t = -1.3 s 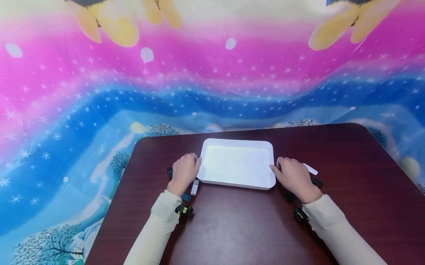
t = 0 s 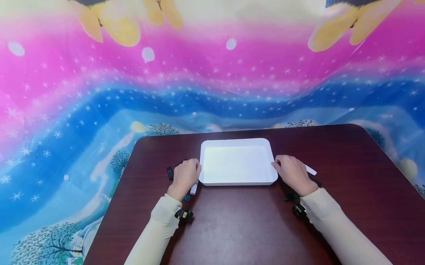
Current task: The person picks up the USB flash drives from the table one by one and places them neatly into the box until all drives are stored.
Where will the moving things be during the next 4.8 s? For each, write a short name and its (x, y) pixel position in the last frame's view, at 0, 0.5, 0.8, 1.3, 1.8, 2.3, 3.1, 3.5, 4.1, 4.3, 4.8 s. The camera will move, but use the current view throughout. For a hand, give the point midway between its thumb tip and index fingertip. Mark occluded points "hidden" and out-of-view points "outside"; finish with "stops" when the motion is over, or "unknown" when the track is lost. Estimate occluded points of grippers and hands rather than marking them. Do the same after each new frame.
left hand: (200, 169) (200, 167) (199, 163) (202, 159) (217, 158) (229, 164) (241, 168) (254, 173) (257, 175) unknown
right hand: (278, 168) (278, 162) (279, 160) (284, 159) (296, 157) (312, 159) (323, 170) (319, 172) (316, 174) (316, 174) (319, 171)

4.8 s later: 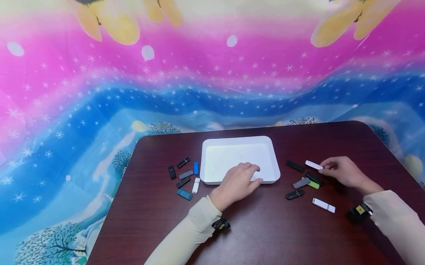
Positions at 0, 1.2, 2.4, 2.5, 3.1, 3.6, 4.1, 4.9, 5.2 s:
white USB flash drive: (314, 165) (306, 156) (274, 156) (270, 156) (253, 159) (246, 160) (244, 165) (243, 171) (242, 172)
left hand: (263, 175) (251, 172) (229, 170) (228, 171) (222, 167) (222, 167) (223, 166) stops
right hand: (322, 169) (316, 161) (282, 160) (279, 160) (261, 162) (255, 163) (252, 167) (252, 173) (250, 172)

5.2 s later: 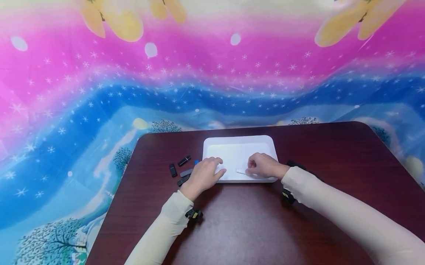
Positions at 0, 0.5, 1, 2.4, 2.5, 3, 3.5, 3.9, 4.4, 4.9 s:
left hand: (227, 167) (225, 165) (222, 165) (189, 163) (185, 164) (175, 163) (179, 162) stops
right hand: (251, 171) (247, 165) (246, 165) (234, 173) (233, 173) (230, 174) stops

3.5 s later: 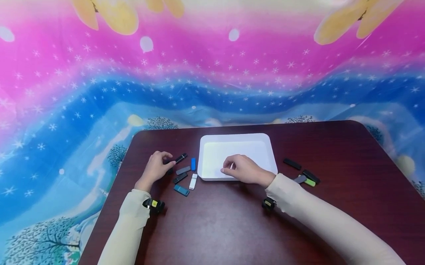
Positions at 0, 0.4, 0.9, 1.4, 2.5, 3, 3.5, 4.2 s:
black USB flash drive with silver band: (181, 158) (181, 158) (180, 158) (180, 157) (179, 152) (188, 147) (198, 148) (209, 149)
left hand: (175, 160) (176, 161) (176, 162) (177, 162) (176, 157) (184, 152) (194, 152) (205, 153)
right hand: (225, 171) (224, 171) (224, 172) (225, 172) (222, 168) (225, 167) (232, 166) (241, 164)

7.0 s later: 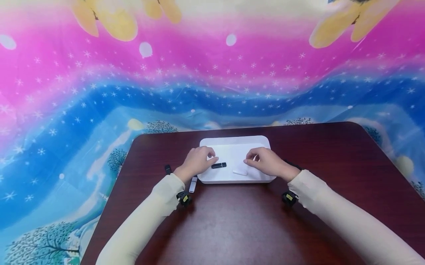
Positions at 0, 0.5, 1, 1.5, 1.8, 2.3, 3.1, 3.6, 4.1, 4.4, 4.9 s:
left hand: (219, 158) (223, 160) (233, 161) (241, 167) (245, 169) (252, 172) (263, 181) (269, 185) stops
right hand: (247, 162) (254, 159) (267, 156) (284, 159) (294, 161) (311, 169) (324, 181) stops

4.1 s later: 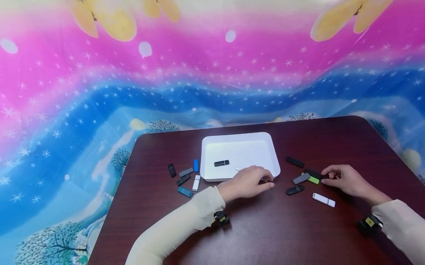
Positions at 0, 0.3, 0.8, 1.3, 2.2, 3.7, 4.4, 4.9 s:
plain black USB flash drive: (313, 174) (313, 174) (313, 173) (316, 169) (308, 161) (281, 156) (260, 154) (248, 156)
left hand: (276, 184) (276, 184) (275, 183) (280, 182) (269, 177) (242, 169) (232, 166) (227, 166)
right hand: (325, 178) (325, 179) (325, 177) (328, 174) (321, 167) (293, 160) (271, 158) (258, 159)

